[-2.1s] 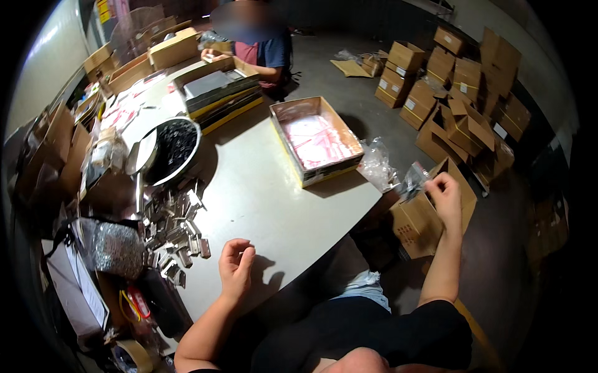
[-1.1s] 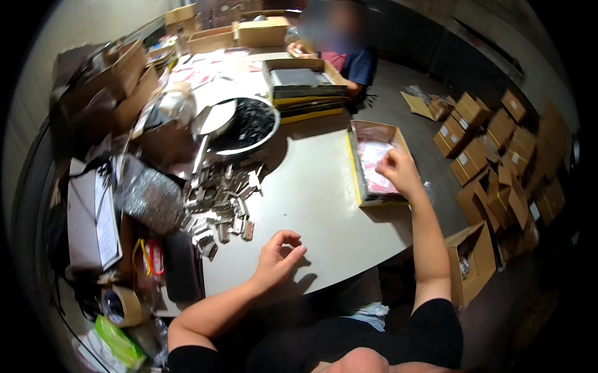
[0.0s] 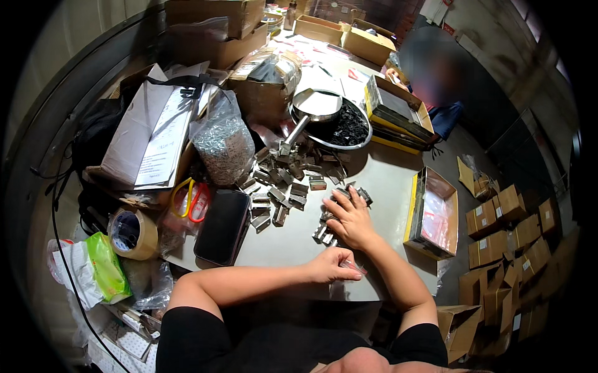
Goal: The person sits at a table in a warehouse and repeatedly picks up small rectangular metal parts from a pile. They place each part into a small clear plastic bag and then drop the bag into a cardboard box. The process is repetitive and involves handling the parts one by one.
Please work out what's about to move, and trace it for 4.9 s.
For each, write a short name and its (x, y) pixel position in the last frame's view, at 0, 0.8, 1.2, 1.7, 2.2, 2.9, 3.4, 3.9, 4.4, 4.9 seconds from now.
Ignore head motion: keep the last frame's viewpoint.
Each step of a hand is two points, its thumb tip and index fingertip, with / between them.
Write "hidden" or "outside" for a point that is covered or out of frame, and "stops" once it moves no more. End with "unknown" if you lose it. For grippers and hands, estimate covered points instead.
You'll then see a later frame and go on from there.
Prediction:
small clear zip bag: (348, 271) (344, 279) (348, 285) (346, 282) (343, 280) (343, 280) (340, 283) (347, 283) stops
small rectangular metal part: hidden hidden (364, 231) (375, 246) (374, 241) (374, 256) (344, 279) hidden hidden hidden
small rectangular metal part: hidden hidden (357, 252) (357, 252) (357, 252) (357, 252) (357, 252) (360, 241) (372, 232) (383, 223)
left hand: (358, 274)/(351, 275) (349, 287)/(354, 269) (350, 288)/(355, 277) (354, 288)/(354, 275) (354, 287)/(354, 275) (354, 288)/(356, 275) (353, 297)/(358, 287) (356, 297)/(362, 287) (357, 297)/(361, 285) (358, 293)/(363, 281)
right hand: (326, 222)/(325, 200) (357, 283)/(354, 274) (358, 236)/(362, 225) (387, 251)/(389, 242) (381, 236)/(378, 231) (378, 255)/(378, 248) (352, 280)/(351, 274) (364, 238)/(365, 234) (355, 211)/(363, 208) (385, 223)/(384, 218)

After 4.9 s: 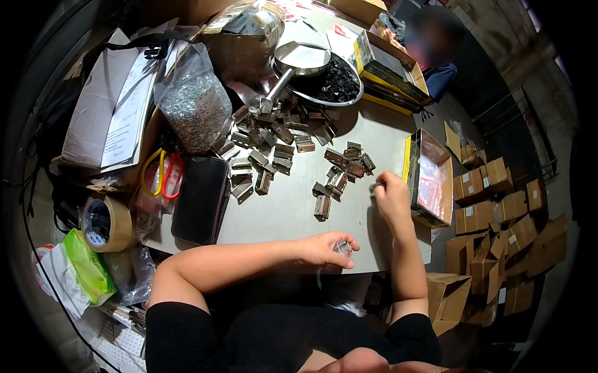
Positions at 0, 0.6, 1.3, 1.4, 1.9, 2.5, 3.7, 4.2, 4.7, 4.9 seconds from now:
small clear zip bag: (341, 251) (336, 239) (334, 247) (334, 246) (333, 245) (337, 238) (339, 241) (338, 240) (337, 237) (335, 243)
small rectangular metal part: (375, 187) (342, 230) hidden hidden hidden hidden hidden hidden hidden hidden
small rectangular metal part: hidden hidden (374, 183) (380, 191) (367, 206) (366, 189) (370, 195) (362, 220) (350, 238) (346, 237)
small rectangular metal part: hidden hidden (368, 190) (370, 187) (370, 187) (365, 191) (364, 207) (361, 222) (353, 240) (351, 239)
left hand: (353, 266)/(357, 251) (359, 250)/(356, 241) (355, 249)/(357, 236) (355, 249)/(356, 235) (354, 245)/(354, 231) (354, 249)/(354, 221) (358, 251)/(355, 235) (358, 251)/(355, 235) (351, 251)/(353, 226) (348, 257)/(350, 230)
right hand: (378, 187)/(377, 182) (349, 229)/(346, 223) (381, 181)/(382, 176) (387, 191)/(388, 187) (373, 207)/(372, 198) (372, 189)/(371, 181) (370, 200)/(368, 189) (366, 218)/(368, 209) (354, 237)/(357, 233) (357, 238)/(358, 232)

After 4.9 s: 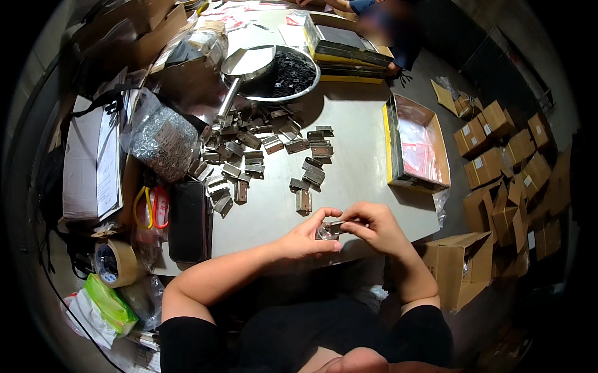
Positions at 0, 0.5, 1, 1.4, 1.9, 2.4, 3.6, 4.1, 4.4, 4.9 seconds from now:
small clear zip bag: (326, 234) (325, 242) (322, 231) (324, 219) (325, 222) (322, 224) (352, 255) hidden hidden hidden
left hand: (341, 246)/(341, 217) (336, 226)/(342, 213) (327, 237)/(334, 203) (324, 233)/(327, 200) (323, 233)/(326, 199) (326, 235)/(327, 201) (340, 248)/(346, 243) (264, 249)/(259, 243) (251, 238)/(245, 231) (244, 255)/(237, 248)
right hand: (345, 225)/(345, 219) (334, 248)/(330, 242) (335, 240)/(336, 228) (340, 229)/(343, 222) (337, 233)/(333, 220) (331, 233)/(331, 230) (364, 258)/(366, 253) (422, 268)/(426, 269) (361, 293)/(365, 287) (377, 295)/(380, 290)

